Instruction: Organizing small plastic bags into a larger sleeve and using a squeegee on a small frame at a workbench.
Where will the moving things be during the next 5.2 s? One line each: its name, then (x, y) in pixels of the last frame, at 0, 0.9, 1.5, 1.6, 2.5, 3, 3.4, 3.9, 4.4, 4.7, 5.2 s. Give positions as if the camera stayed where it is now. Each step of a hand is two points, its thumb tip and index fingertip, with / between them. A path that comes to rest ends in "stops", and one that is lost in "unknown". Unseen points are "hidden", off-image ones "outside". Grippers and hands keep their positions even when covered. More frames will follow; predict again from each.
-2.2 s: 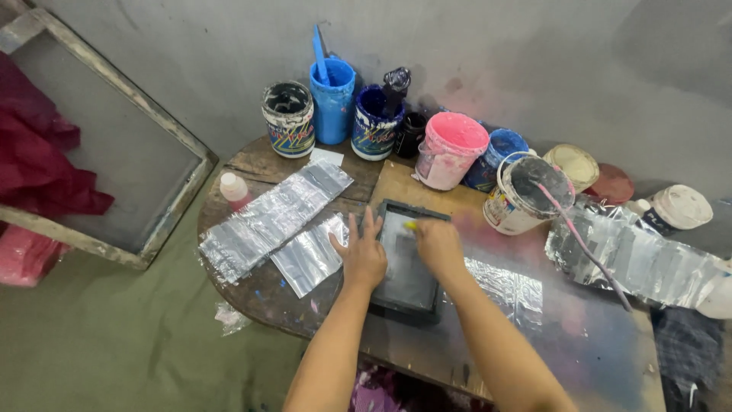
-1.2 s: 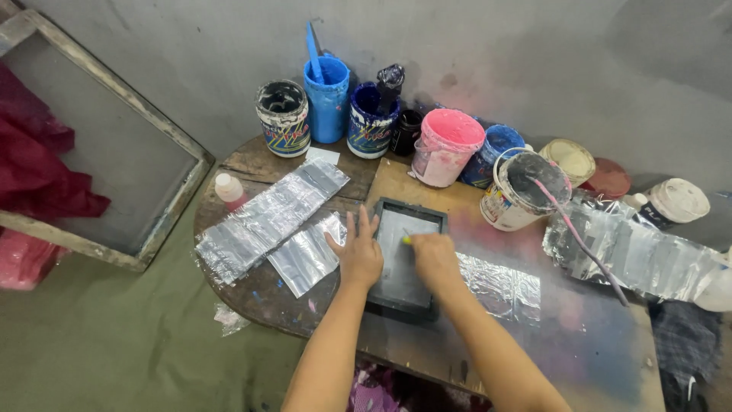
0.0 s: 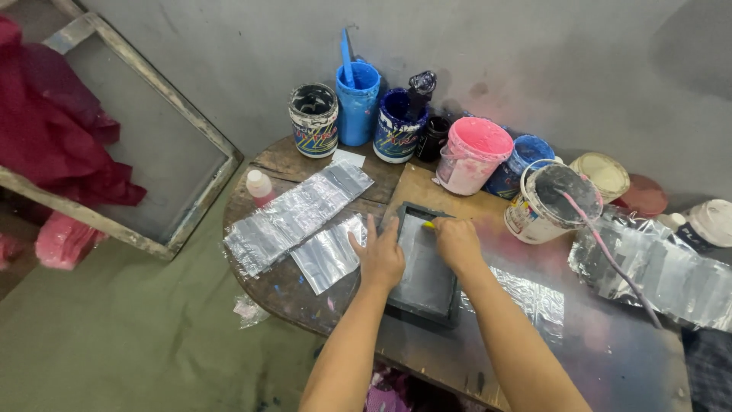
small yellow squeegee: (429, 224) (429, 224) (428, 225) (428, 226) (434, 240) (426, 287) (436, 219) (419, 269) (413, 238) (409, 286) (418, 281)
right hand: (440, 228)/(437, 234) (441, 224)/(439, 235) (446, 224)/(440, 234) (445, 225)/(440, 236) (446, 250)/(443, 252) (444, 298)/(433, 293) (446, 227)/(447, 231) (429, 268)/(428, 275) (424, 241)/(422, 246) (426, 297)/(426, 301) (431, 287)/(424, 286)

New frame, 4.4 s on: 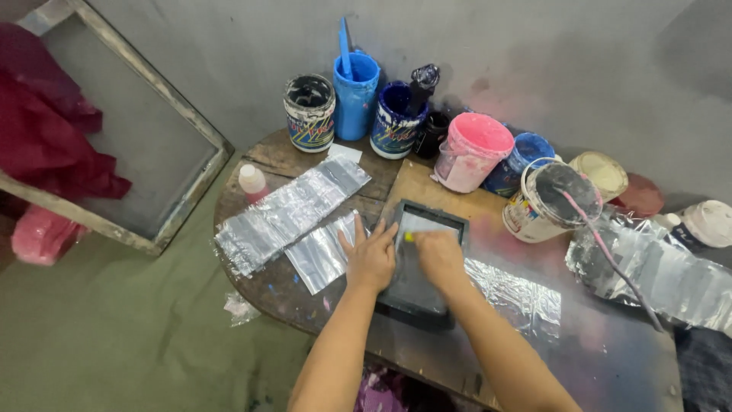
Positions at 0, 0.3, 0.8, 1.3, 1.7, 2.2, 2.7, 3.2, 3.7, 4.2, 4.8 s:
small yellow squeegee: (409, 237) (406, 286) (415, 281) (422, 235) (422, 297) (426, 245) (428, 225) (438, 238) (428, 279) (439, 225) (429, 232)
right hand: (421, 240)/(418, 245) (423, 298)/(423, 301) (428, 287)/(420, 286) (434, 240)/(430, 238) (424, 291)/(421, 295) (439, 251)/(438, 256) (439, 227)/(437, 230) (449, 246)/(447, 246) (440, 285)/(432, 283) (449, 231)/(445, 228) (440, 237)/(440, 242)

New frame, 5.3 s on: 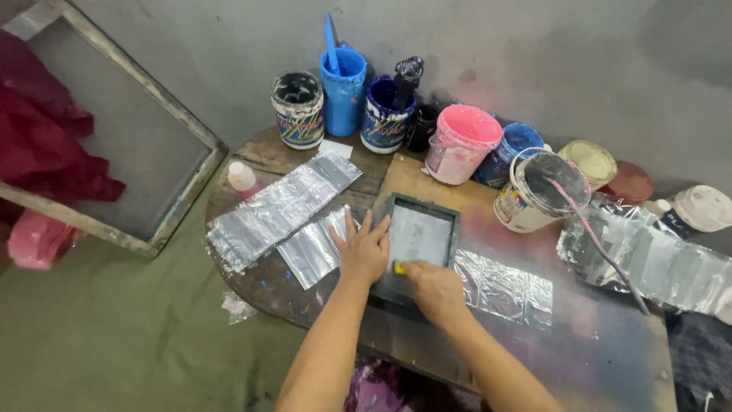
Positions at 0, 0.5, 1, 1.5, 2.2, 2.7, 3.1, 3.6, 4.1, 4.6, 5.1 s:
small yellow squeegee: (399, 268) (398, 296) (402, 294) (402, 294) (402, 294) (398, 292) (390, 291) (478, 330) (463, 316) (452, 309) (447, 309)
small black screen-printing frame: (416, 254) (416, 254) (415, 256) (418, 254) (420, 253) (420, 250) (412, 247) (494, 278) (473, 270) (459, 263) (461, 265)
left hand: (383, 237)/(388, 219) (388, 237)/(391, 220) (381, 242)/(371, 230) (385, 242)/(381, 220) (383, 244)/(380, 220) (384, 239)/(378, 220) (373, 238)/(368, 218) (458, 276)/(447, 254) (437, 321)/(430, 298) (424, 315)/(426, 295) (428, 321)/(428, 296)
right hand: (413, 272)/(403, 268) (406, 307)/(402, 296) (464, 286)/(466, 265) (455, 288)/(460, 260) (456, 289)/(461, 261) (455, 288)/(460, 261) (453, 289)/(461, 259) (525, 331)/(533, 316) (511, 312)/(516, 297) (495, 307)/(502, 292) (498, 309)/(503, 296)

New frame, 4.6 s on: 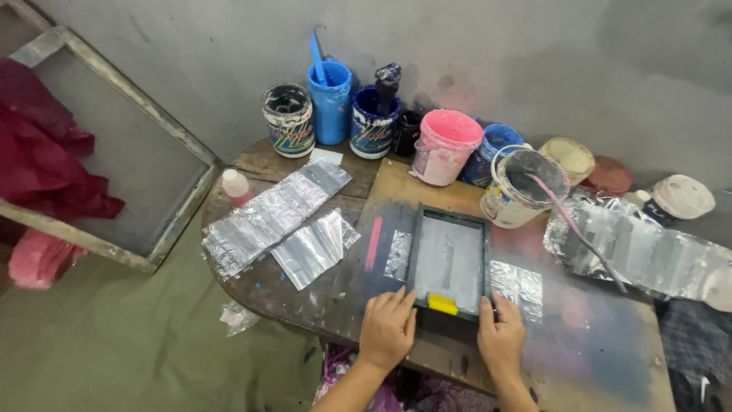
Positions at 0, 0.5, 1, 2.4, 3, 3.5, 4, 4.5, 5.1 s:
left hand: (414, 310)/(416, 291) (418, 316)/(417, 292) (417, 318)/(412, 292) (410, 317)/(410, 291) (411, 317)/(409, 290) (407, 315)/(410, 285) (426, 260)/(422, 241) (429, 259)/(425, 236) (430, 256)/(420, 230)
right hand: (485, 302)/(491, 288) (488, 304)/(493, 292) (487, 303)/(491, 291) (488, 305)/(492, 294) (485, 306)/(490, 294) (484, 304)/(488, 293) (482, 243)/(476, 228) (475, 245)/(474, 232) (430, 323)/(438, 302)

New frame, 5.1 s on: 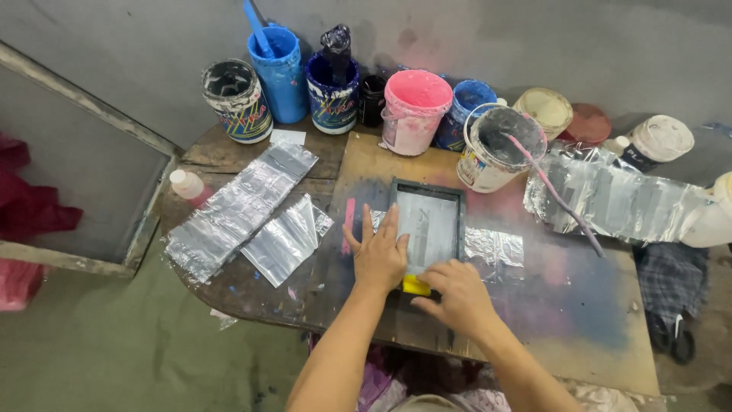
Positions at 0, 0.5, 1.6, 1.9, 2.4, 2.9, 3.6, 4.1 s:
small yellow squeegee: (416, 285) (429, 243) (424, 259) (426, 217) (447, 254) (437, 273) (423, 226) (430, 197)
right hand: (413, 302)/(419, 280) (439, 242)/(435, 240) (446, 272)/(434, 269) (438, 219)/(434, 219) (459, 254)/(452, 251) (444, 276)/(442, 272) (429, 230)/(430, 226) (438, 202)/(435, 197)

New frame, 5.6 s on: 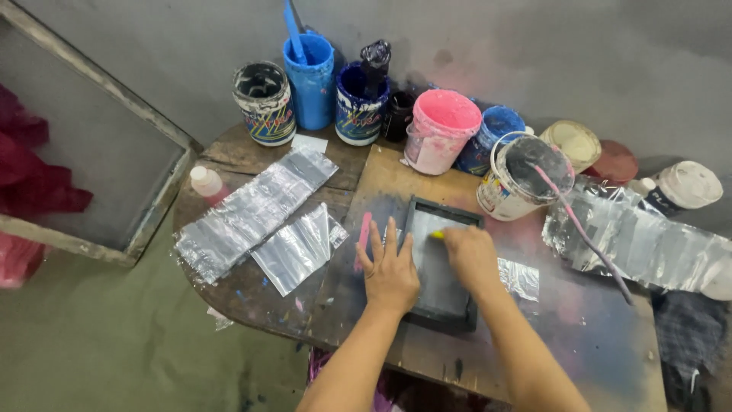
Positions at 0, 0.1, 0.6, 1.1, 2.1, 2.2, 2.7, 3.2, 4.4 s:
small yellow squeegee: (437, 235) (432, 260) (456, 222) (448, 255) (439, 219) (434, 237) (457, 216) (439, 262) (456, 229)
right hand: (448, 238)/(445, 239) (447, 264)/(443, 268) (467, 227)/(466, 227) (458, 259)/(461, 262) (449, 223)/(446, 221) (445, 240)/(438, 240) (469, 222)/(466, 222) (452, 264)/(443, 262) (467, 233)/(464, 232)

